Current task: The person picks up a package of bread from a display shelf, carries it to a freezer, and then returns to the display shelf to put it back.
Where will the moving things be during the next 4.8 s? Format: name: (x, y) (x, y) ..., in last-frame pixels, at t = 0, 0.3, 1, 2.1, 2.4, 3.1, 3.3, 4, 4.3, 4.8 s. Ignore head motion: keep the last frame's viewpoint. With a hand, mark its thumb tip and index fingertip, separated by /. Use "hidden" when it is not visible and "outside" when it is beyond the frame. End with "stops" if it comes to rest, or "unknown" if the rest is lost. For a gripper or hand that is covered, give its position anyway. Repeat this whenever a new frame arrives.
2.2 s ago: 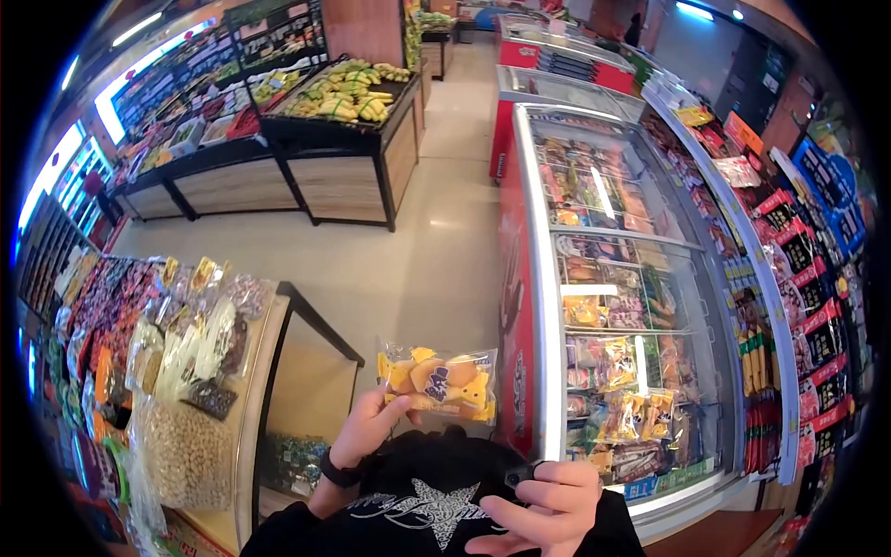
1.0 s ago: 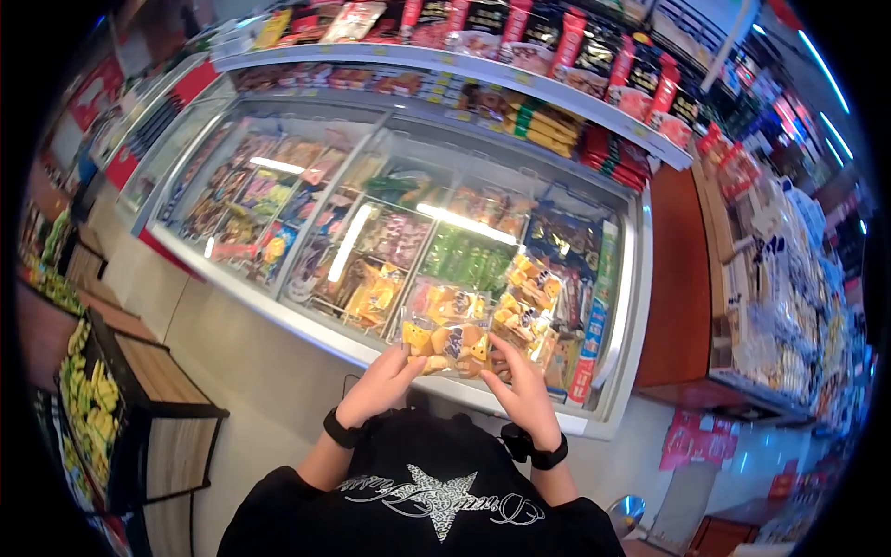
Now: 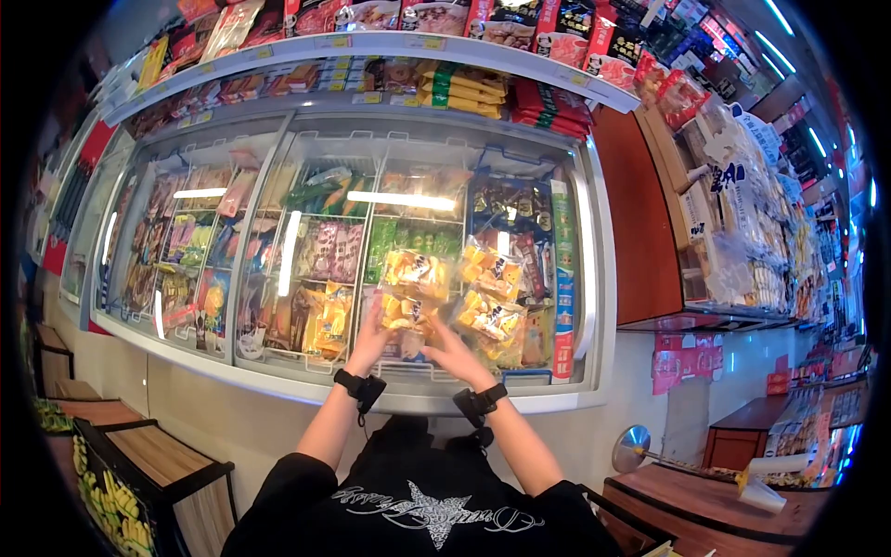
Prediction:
left hand: (391, 329)/(384, 303) (420, 359)/(395, 325) (620, 469)/(626, 437) (729, 437)/(731, 434) (729, 427)/(730, 425) (734, 470)/(735, 470) (732, 488)/(733, 488) (725, 508)/(726, 508) stops
right hand: (421, 349)/(431, 317) (472, 388)/(473, 364) (641, 512)/(645, 502) (708, 482)/(709, 480) (713, 478)/(714, 475) (708, 522)/(707, 522) (707, 535)/(706, 535) (695, 542)/(697, 541) stops

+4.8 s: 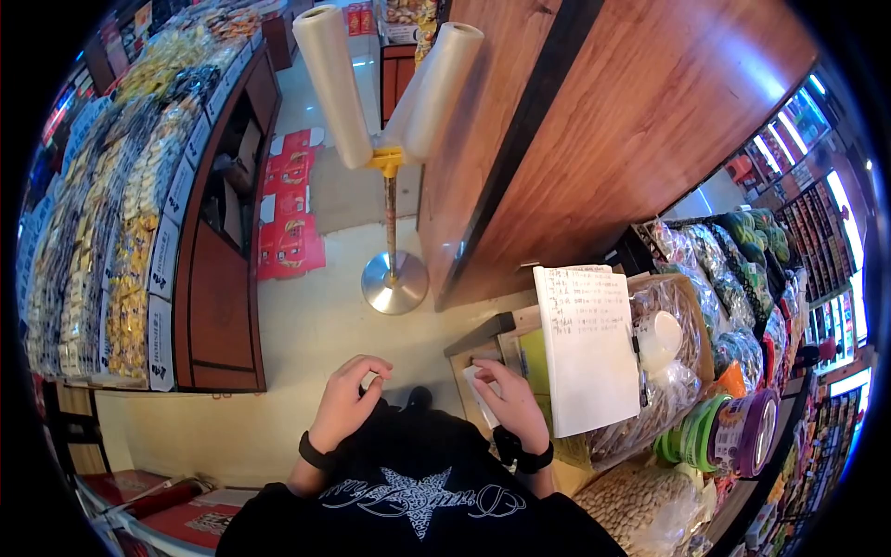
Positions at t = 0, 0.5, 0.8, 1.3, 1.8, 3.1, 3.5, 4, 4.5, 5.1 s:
clear yellow-printed bread packet: hidden hidden hidden hidden hidden (128, 274) (125, 278) (84, 336) (151, 451) (214, 541)
left hand: (378, 381)/(385, 371) (380, 375)/(381, 365) (367, 376)/(367, 371) (272, 336)/(272, 330) (155, 316)/(153, 304) (128, 281)/(130, 292) (124, 280)/(127, 291) (91, 340)/(85, 354) (161, 440)/(170, 466) (215, 530)/(238, 539)
right hand: (477, 383)/(479, 364) (470, 378)/(471, 361) (456, 376)/(456, 358) (367, 331)/(370, 314) (227, 269)/(229, 258) (134, 259)/(131, 260) (133, 262)/(130, 266) (84, 296)/(86, 314) (116, 412)/(130, 443) (191, 522)/(204, 526)

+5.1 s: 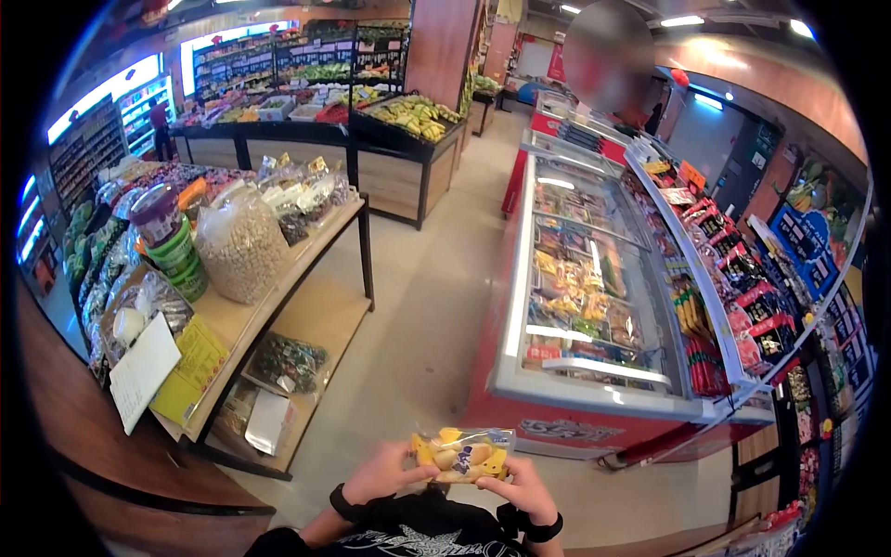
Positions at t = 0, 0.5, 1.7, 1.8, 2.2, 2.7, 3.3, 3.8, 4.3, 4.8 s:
clear yellow-printed bread packet: (462, 454) (474, 374) (404, 227) (412, 217) (470, 186) (520, 198) (561, 221) (564, 252) (576, 260) (576, 259)
left hand: (435, 468)/(432, 449) (468, 398)/(456, 380) (388, 238)/(386, 241) (398, 229)/(395, 232) (452, 191)/(450, 191) (506, 199)/(508, 202) (547, 215)/(553, 219) (546, 251)/(555, 255) (556, 257)/(570, 256) (529, 258)/(551, 265)
right hand: (474, 481)/(475, 471) (491, 398)/(490, 398) (410, 243)/(417, 248) (418, 230)/(423, 236) (473, 200)/(476, 206) (518, 209)/(520, 214) (553, 235)/(561, 241) (553, 263)/(556, 267) (554, 269)/(563, 279) (506, 288)/(512, 300)

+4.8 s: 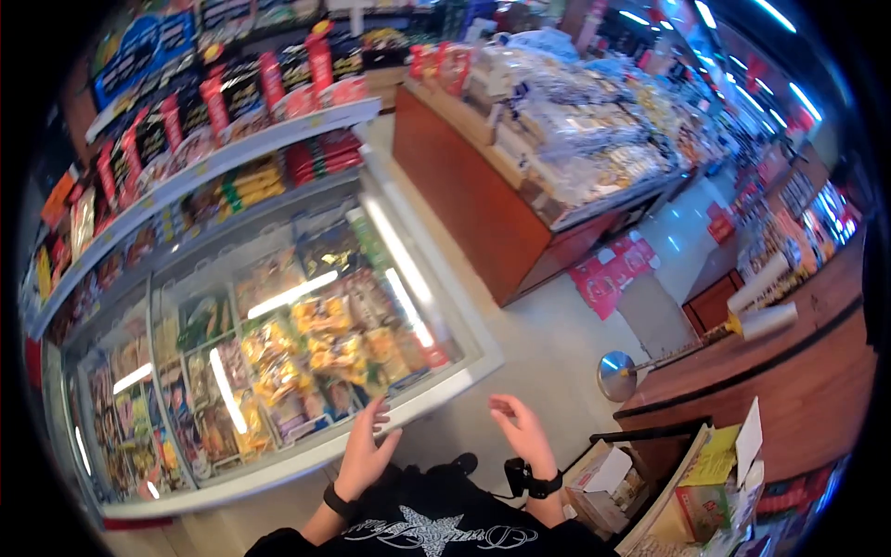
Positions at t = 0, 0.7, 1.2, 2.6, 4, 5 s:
left hand: (398, 434)/(381, 396) (605, 441)/(610, 413) (649, 401)/(654, 382) (666, 267)/(661, 257) (651, 189)/(648, 183) (626, 163)/(619, 160)
right hand: (494, 413)/(494, 398) (644, 464)/(644, 457) (672, 444)/(673, 439) (699, 294)/(698, 293) (670, 206)/(669, 206) (632, 159)/(632, 160)

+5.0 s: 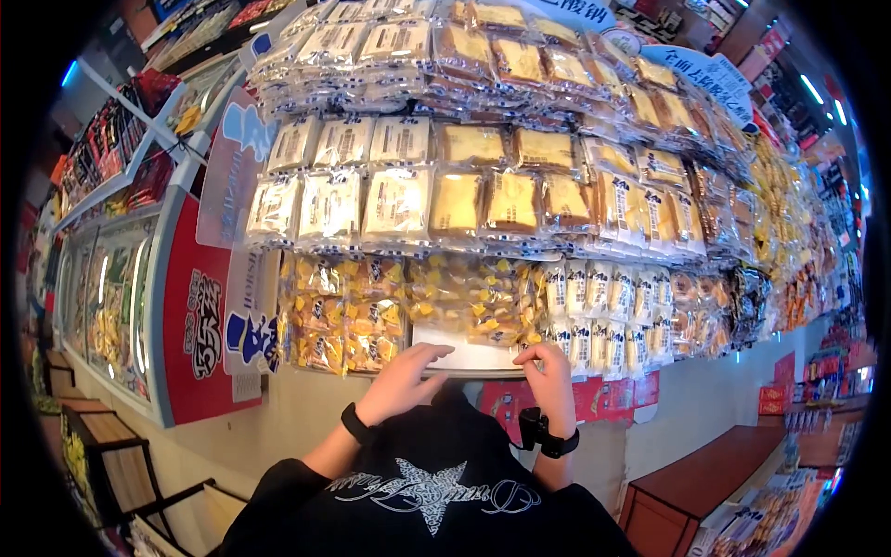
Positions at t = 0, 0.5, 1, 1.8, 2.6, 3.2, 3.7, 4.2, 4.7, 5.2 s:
clear yellow-printed bread packet: (501, 326) (494, 325) (492, 342) (297, 448) (203, 536) (145, 506) (126, 479) (112, 486) (106, 486) (80, 442)
left hand: (446, 376)/(449, 351) (473, 339)/(462, 320) (483, 343)/(480, 341) (291, 469)/(276, 436) (205, 550)/(198, 540) (149, 516)/(147, 512) (127, 491)/(126, 487) (115, 498)/(114, 493) (108, 494)/(112, 493) (83, 454)/(85, 454)
right hand: (527, 360)/(523, 362) (515, 348)/(509, 350) (509, 350)/(505, 351) (320, 460)/(313, 464) (200, 527)/(200, 529) (137, 489)/(134, 489) (124, 464)/(115, 451) (113, 483)/(111, 474) (105, 491)/(107, 482) (82, 446)/(85, 439)

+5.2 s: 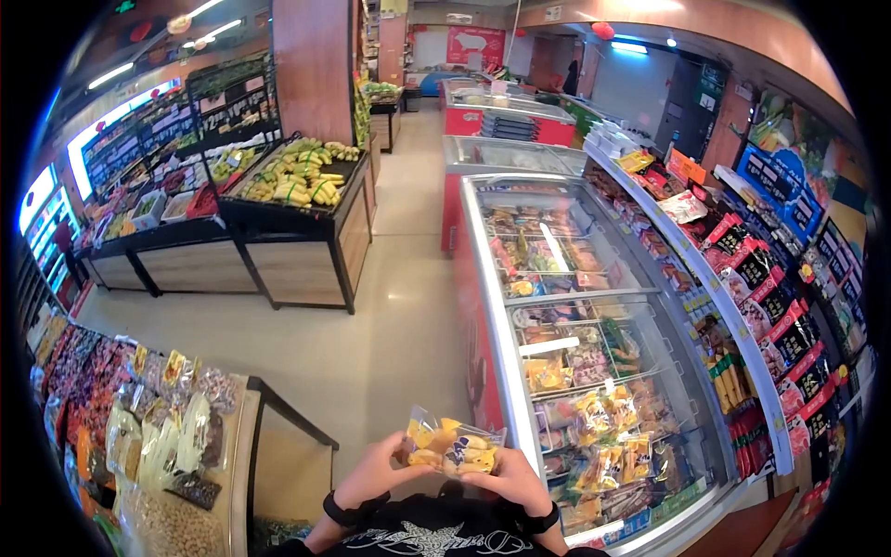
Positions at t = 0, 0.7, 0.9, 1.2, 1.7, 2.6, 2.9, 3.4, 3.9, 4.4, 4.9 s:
clear yellow-printed bread packet: (454, 446) (578, 412) (594, 407) (598, 407) (595, 414) (605, 425) (605, 425) (605, 425) hidden hidden hidden
left hand: (431, 469)/(418, 447) (543, 406)/(546, 398) (567, 394)/(570, 389) (574, 392)/(577, 389) (569, 403)/(578, 401) (554, 473)/(571, 468) (501, 545)/(521, 546) outside outside unknown
right hand: (462, 477)/(468, 464) (585, 443)/(585, 439) (600, 440)/(602, 436) (602, 438)/(599, 441) (590, 442)/(597, 445) (527, 539)/(534, 548) outside outside outside unknown

